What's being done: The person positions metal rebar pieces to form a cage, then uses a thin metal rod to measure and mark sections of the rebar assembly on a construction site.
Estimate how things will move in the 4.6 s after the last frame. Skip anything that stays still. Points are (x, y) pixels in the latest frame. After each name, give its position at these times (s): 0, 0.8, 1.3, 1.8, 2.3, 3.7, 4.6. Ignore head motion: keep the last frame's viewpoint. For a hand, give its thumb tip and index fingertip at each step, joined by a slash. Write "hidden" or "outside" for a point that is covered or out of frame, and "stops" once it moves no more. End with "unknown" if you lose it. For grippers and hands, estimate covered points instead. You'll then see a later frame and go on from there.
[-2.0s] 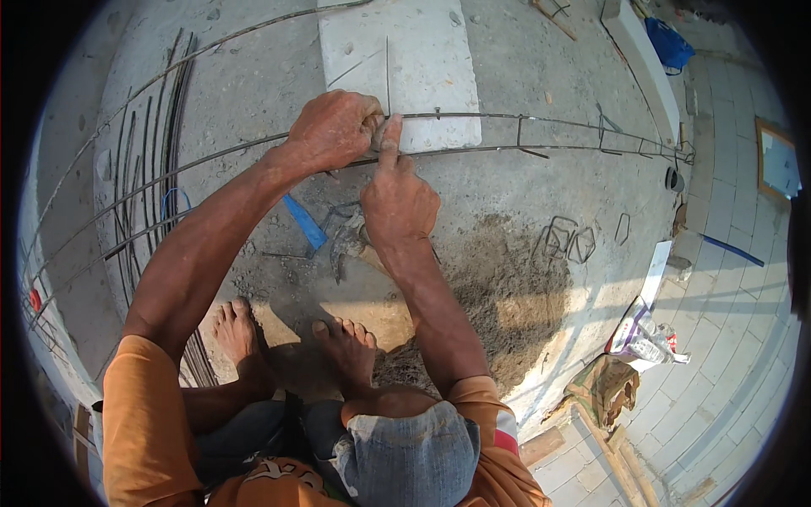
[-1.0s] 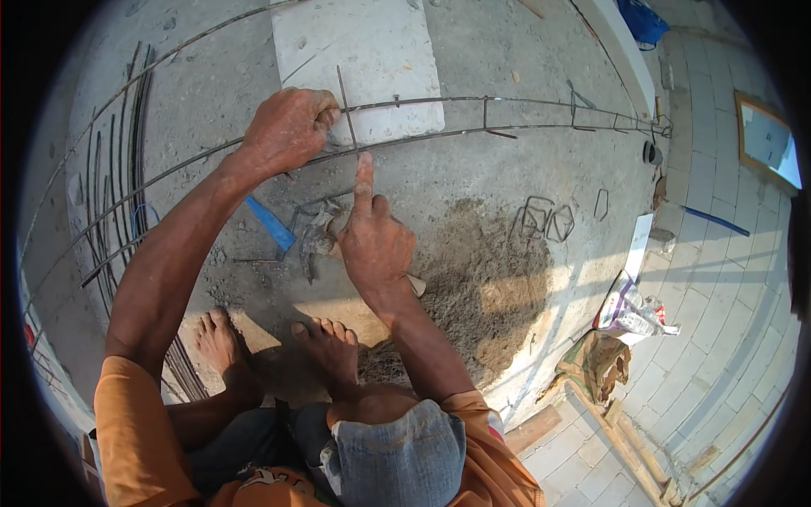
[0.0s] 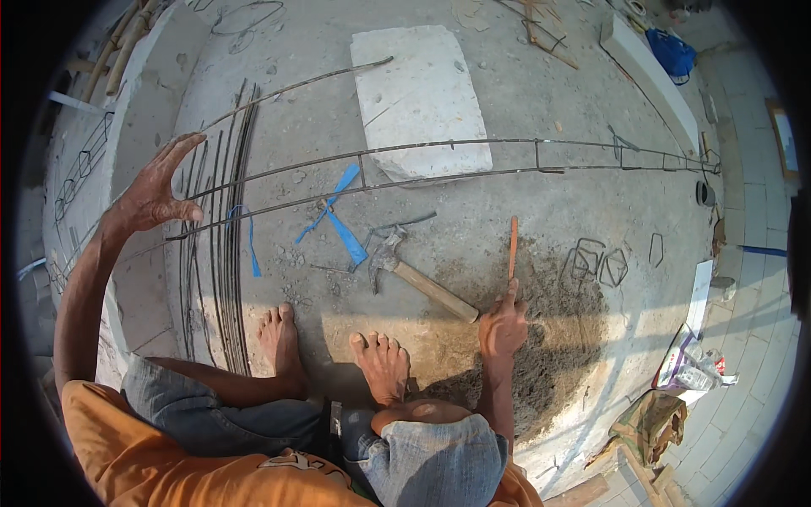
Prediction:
orange hacksaw blade: (512, 266) (503, 264) (520, 251) (441, 184) (433, 166) (435, 181) (442, 187)
long rebar cage with stirrups: (438, 160) (438, 160) (430, 159) (423, 160) (414, 154) (430, 160) (437, 168)
left hand: (199, 220)/(198, 135) (303, 253)/(312, 171) (370, 196)/(365, 137) (358, 189)/(362, 145) (363, 179)/(364, 143) (369, 189)/(368, 156) (373, 190)/(374, 159)
right hand: (499, 302)/(518, 279) (500, 277)/(514, 267) (505, 285)/(524, 261) (442, 232)/(458, 189) (433, 225)/(455, 171) (433, 243)/(449, 188) (442, 233)/(452, 183)

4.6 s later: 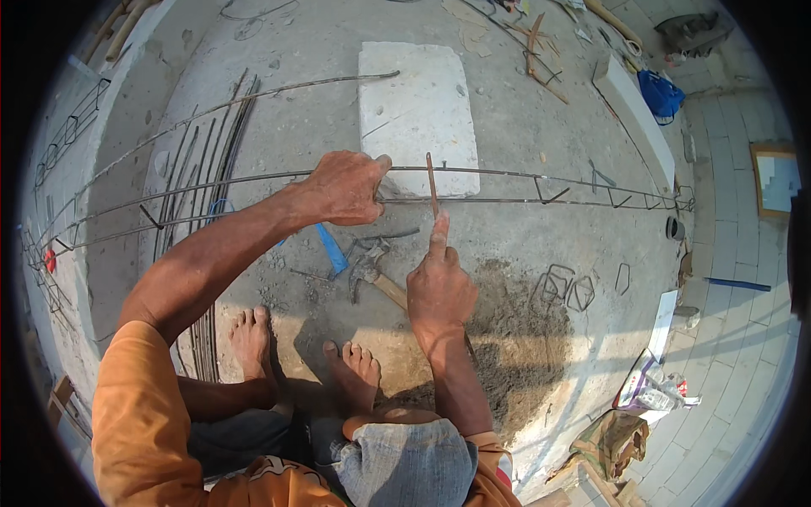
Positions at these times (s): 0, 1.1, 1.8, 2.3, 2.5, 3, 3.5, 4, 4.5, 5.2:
orange hacksaw blade: (435, 205) (448, 198) (437, 186) (434, 214) (436, 177) (435, 181) (436, 178) (438, 184) (437, 226) (438, 177)
long rebar cage with stirrups: (428, 185) (440, 167) (434, 181) (429, 183) (433, 176) (432, 186) (434, 186) (435, 187) (431, 186) (436, 180)
left hand: (367, 200)/(371, 170) (373, 183)/(377, 169) (365, 196)/(368, 181) (369, 209)/(369, 185) (375, 204)/(372, 180) (373, 210)/(372, 181) (377, 207)/(376, 175) (376, 212)/(378, 179) (366, 210)/(370, 177) (376, 209)/(381, 176)
right hand: (430, 250)/(445, 202) (446, 244)/(463, 200) (441, 249)/(454, 192) (432, 261)/(448, 212) (433, 247)/(452, 193) (435, 240)/(449, 187) (439, 248)/(451, 199) (436, 250)/(453, 198) (430, 276)/(443, 229) (436, 243)/(455, 196)

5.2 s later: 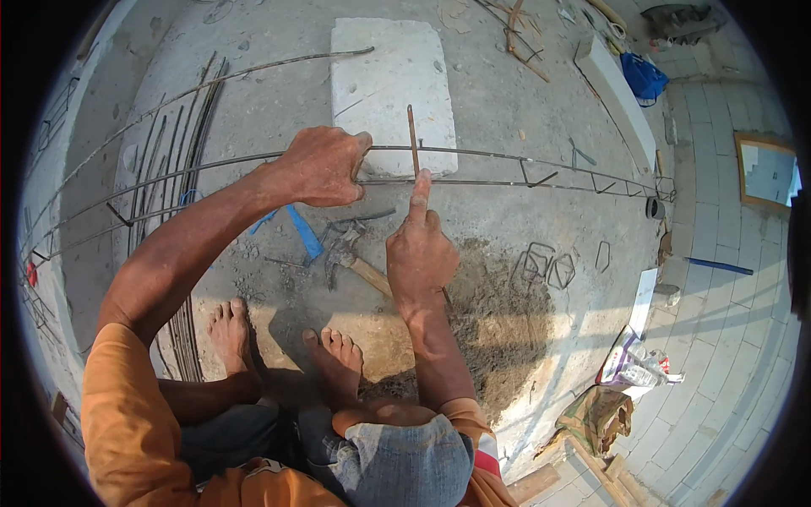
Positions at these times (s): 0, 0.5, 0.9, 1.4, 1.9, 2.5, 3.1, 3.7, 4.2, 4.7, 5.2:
orange hacksaw blade: (416, 162) (425, 200) (469, 209) (432, 191) (487, 237) (450, 281) (444, 266) (457, 237) (398, 174) (383, 170) (381, 167)
long rebar cage with stirrups: (413, 165) (416, 163) (418, 163) (420, 157) (419, 131) (410, 167) (407, 177) (399, 179) stops
left hand: (351, 196)/(354, 161) (344, 194)/(348, 156) (342, 190)/(345, 153) (342, 185)/(343, 157) (349, 159)/(346, 142) (346, 201)/(341, 152) (339, 201)/(351, 150) (336, 204)/(342, 158) (338, 209)/(338, 170) (341, 207)/(342, 167) (344, 205)/(346, 167)
right hand: (413, 229)/(433, 182) (412, 266)/(434, 214) (450, 255)/(485, 212) (426, 249)/(446, 206) (461, 264)/(492, 244) (526, 208)/(559, 193) (431, 282)/(451, 269) (443, 281)/(467, 251) (400, 225)/(413, 182) (401, 214)/(414, 170) (397, 211)/(408, 169)

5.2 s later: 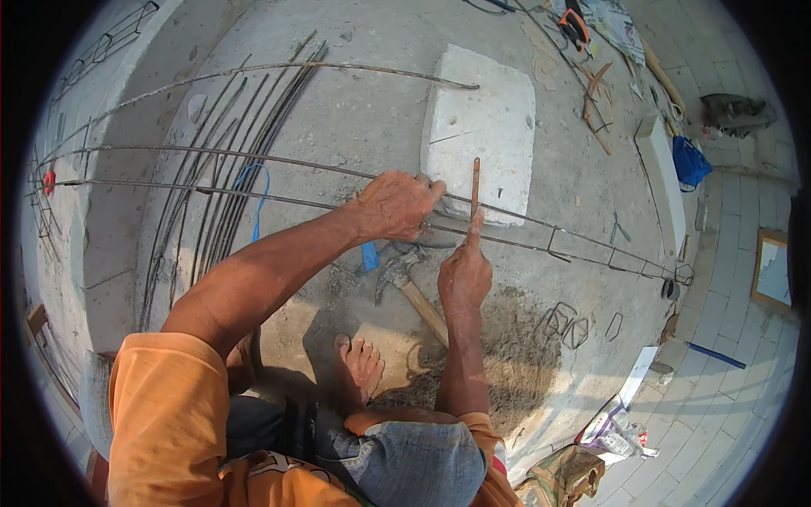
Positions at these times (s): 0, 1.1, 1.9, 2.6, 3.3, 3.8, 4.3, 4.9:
orange hacksaw blade: (474, 207) (475, 204) (475, 213) (482, 212) (481, 186) (478, 181) (469, 196) (481, 181)
left hand: (413, 224)/(426, 190) (402, 219)/(421, 187) (404, 208)/(422, 178) stops
right hand: (461, 244)/(482, 209) (454, 250)/(477, 211) (443, 263)/(476, 221) (454, 258)/(482, 218) (459, 231)/(481, 195) (457, 228)/(482, 194) (447, 242)/(469, 208) (452, 234)/(478, 197)

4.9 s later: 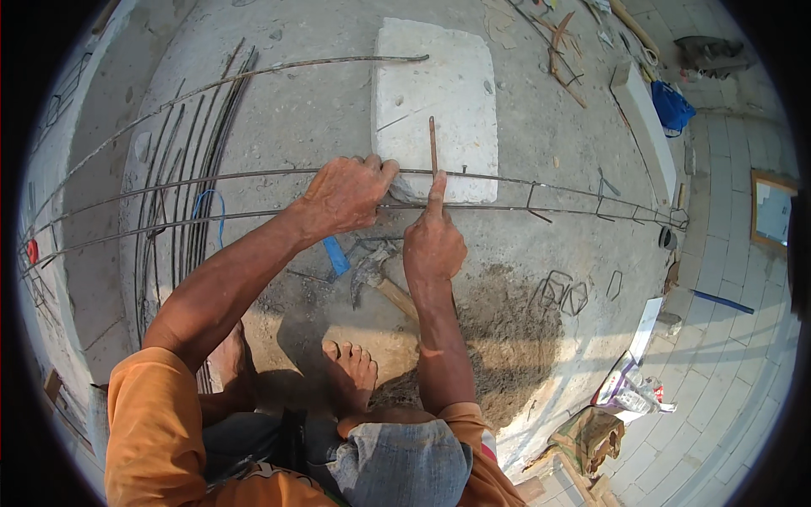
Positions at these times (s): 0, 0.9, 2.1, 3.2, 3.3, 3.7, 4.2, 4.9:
orange hacksaw blade: (435, 165) (432, 185) (427, 189) (428, 170) (428, 193) (432, 152) (430, 175) (430, 190)
right hand: (420, 222)/(441, 179) (412, 244)/(442, 195) (415, 246)/(442, 199) (416, 228)/(441, 180) (412, 250)/(437, 202) (422, 219)/(446, 169) (416, 233)/(441, 182) (422, 243)/(441, 198)

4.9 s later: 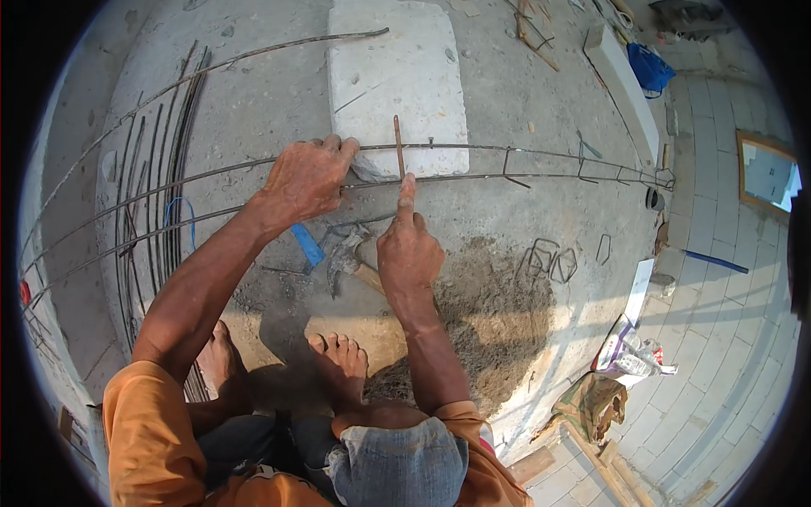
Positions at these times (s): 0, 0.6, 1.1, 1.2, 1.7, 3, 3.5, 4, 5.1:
orange hacksaw blade: (402, 167) (398, 159) (401, 127) (400, 168) (404, 172) (387, 150) (383, 154) (403, 172) (407, 173)
long rebar cage with stirrups: (402, 162) (399, 168) (407, 165) (400, 170) (404, 165) (386, 156) (383, 161) (401, 165) (404, 166)
left hand: (337, 184)/(345, 150) (331, 189)/(341, 153) (339, 185)/(347, 154) (333, 187)/(340, 155) (332, 179)/(344, 147) (318, 178)/(334, 136) (320, 185)/(331, 145) (335, 189)/(342, 154) (336, 189)/(343, 152)
right hand: (399, 223)/(413, 174) (391, 217)/(410, 167) (402, 184)/(415, 133) (397, 223)/(410, 177) (404, 230)/(417, 181) (385, 215)/(406, 167) (377, 214)/(397, 166) (401, 228)/(413, 180) (412, 226)/(427, 177)

